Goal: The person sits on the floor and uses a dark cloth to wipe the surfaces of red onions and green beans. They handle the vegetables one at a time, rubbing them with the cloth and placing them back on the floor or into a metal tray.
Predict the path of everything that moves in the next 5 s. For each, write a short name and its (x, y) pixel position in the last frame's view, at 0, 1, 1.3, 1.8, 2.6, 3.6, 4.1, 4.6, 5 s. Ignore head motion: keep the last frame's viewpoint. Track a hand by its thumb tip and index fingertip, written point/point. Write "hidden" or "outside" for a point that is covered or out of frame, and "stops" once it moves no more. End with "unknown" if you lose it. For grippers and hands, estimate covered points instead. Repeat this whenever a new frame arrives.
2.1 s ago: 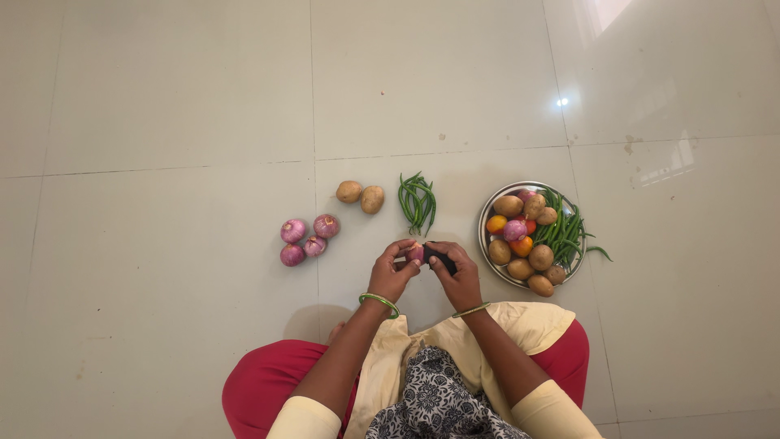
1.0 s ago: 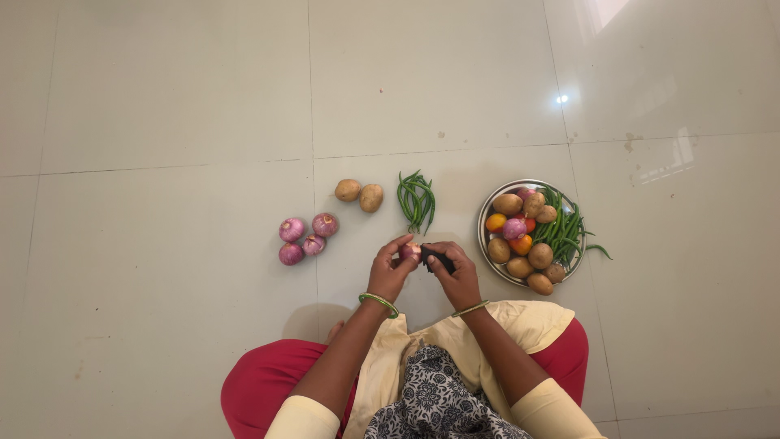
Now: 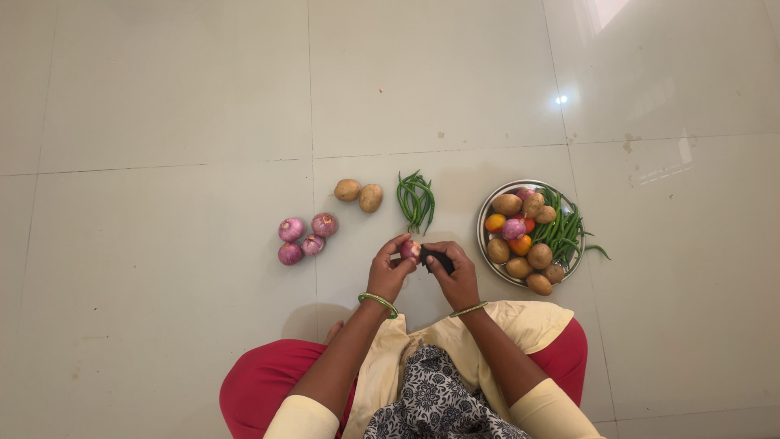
left hand: (413, 259)/(409, 234) (419, 261)/(413, 238) (424, 268)/(422, 245) (413, 255)/(406, 236) (421, 262)/(414, 246) (413, 252)/(405, 241) (419, 264)/(420, 245) (412, 254)/(406, 239) (417, 257)/(410, 238)

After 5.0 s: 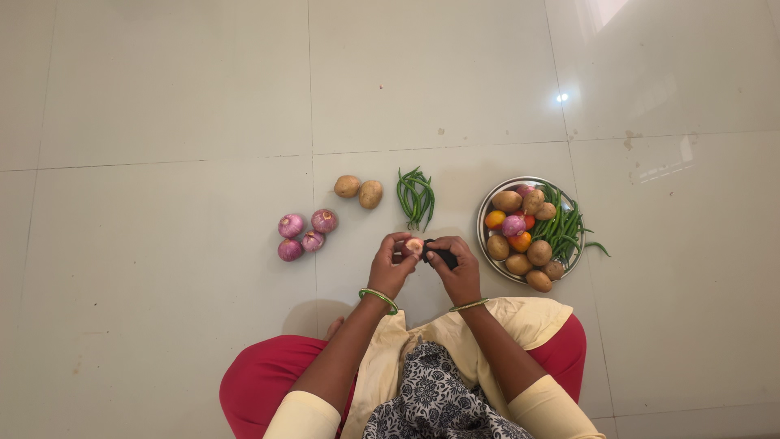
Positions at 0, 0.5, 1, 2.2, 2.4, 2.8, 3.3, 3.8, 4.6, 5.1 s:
left hand: (417, 256)/(410, 237) (419, 259)/(411, 240) (416, 257)/(416, 238) (418, 256)/(423, 243) (415, 252)/(415, 241) (411, 246)/(406, 234) (422, 256)/(424, 244) (416, 250)/(411, 232) (420, 256)/(409, 238) (424, 263)/(418, 243)

